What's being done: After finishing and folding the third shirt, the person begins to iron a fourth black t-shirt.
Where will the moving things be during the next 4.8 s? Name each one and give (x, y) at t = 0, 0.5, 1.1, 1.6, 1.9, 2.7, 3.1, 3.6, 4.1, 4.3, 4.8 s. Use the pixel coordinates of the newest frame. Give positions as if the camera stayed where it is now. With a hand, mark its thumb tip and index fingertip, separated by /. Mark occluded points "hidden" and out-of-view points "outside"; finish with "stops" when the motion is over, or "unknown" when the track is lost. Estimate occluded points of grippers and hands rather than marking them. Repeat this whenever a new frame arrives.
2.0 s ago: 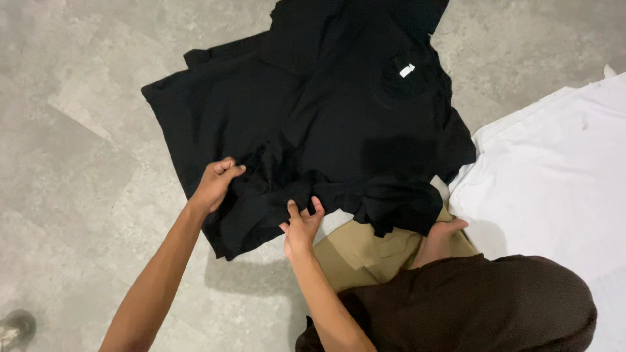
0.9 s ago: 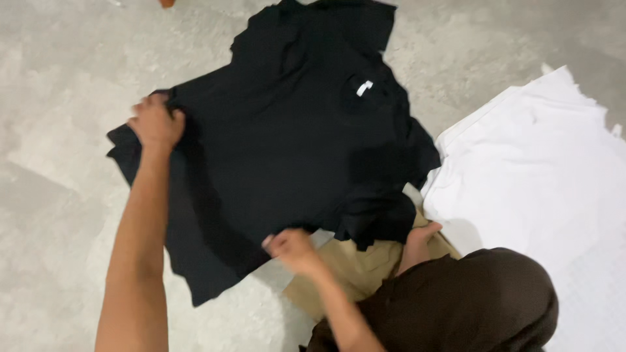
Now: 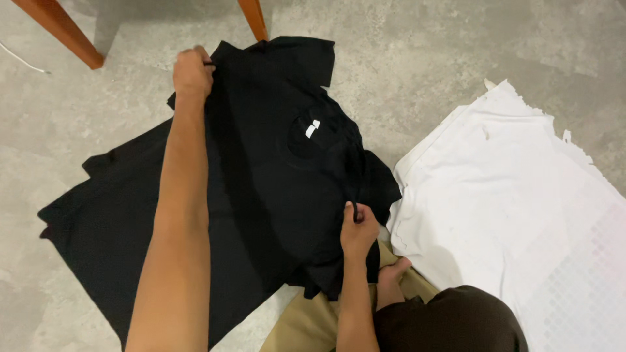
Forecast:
black t-shirt: (235, 196) (249, 180) (222, 207) (214, 213) (223, 206) hidden hidden hidden hidden hidden hidden
left hand: (213, 69)/(208, 67) (243, 50)/(239, 28) (298, 145)/(289, 120) (274, 146)/(262, 120) (249, 176)/(233, 154) (539, 291)/(534, 273) outside outside outside outside outside
right hand: (352, 204)/(353, 209) (369, 198)/(373, 194) (318, 238)/(338, 212) (299, 250)/(313, 215) (298, 261)/(302, 224) outside outside outside outside outside outside

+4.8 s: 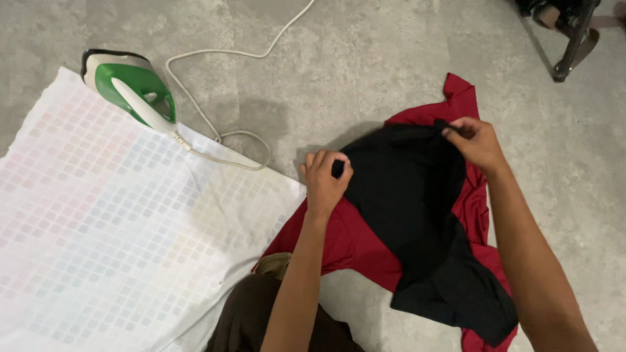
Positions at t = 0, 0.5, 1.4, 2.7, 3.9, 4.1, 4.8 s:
black t-shirt: (421, 220) (427, 226) (427, 225) (393, 241) outside outside outside
left hand: (348, 163)/(345, 160) (346, 161)/(341, 159) (345, 169)/(340, 161) (322, 162)/(325, 157) outside outside outside
right hand: (444, 132)/(448, 127) (442, 132)/(450, 127) (446, 121)/(445, 120) (370, 282)/(364, 258) (110, 251)/(73, 253) (123, 207)/(100, 202) (153, 246)/(164, 225)

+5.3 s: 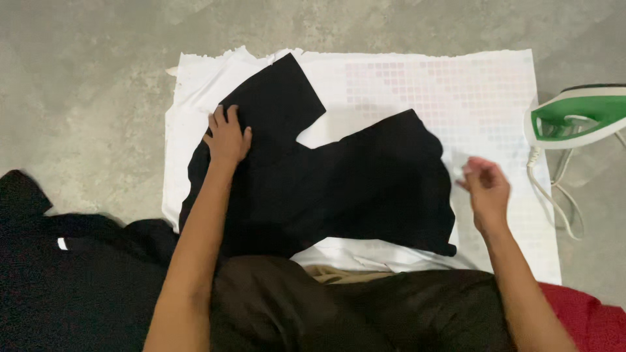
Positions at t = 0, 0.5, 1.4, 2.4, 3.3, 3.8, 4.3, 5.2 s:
black t-shirt: (308, 181) (310, 189) (324, 200) (331, 184) (354, 207) (349, 210) (349, 214) (352, 190)
left hand: (250, 132)/(235, 109) (204, 150)/(201, 159) (254, 92)/(252, 94) (214, 208)/(212, 219) (294, 123)/(292, 117) (275, 97)/(271, 89) (272, 128)/(270, 121) (237, 125)/(226, 130)
right hand: (464, 172)/(469, 162) (456, 197)/(459, 188) (461, 132)/(467, 126) (476, 215)/(478, 213) (466, 151)/(470, 136) (498, 195)/(486, 179) (472, 180)/(484, 203) (499, 158)/(508, 159)

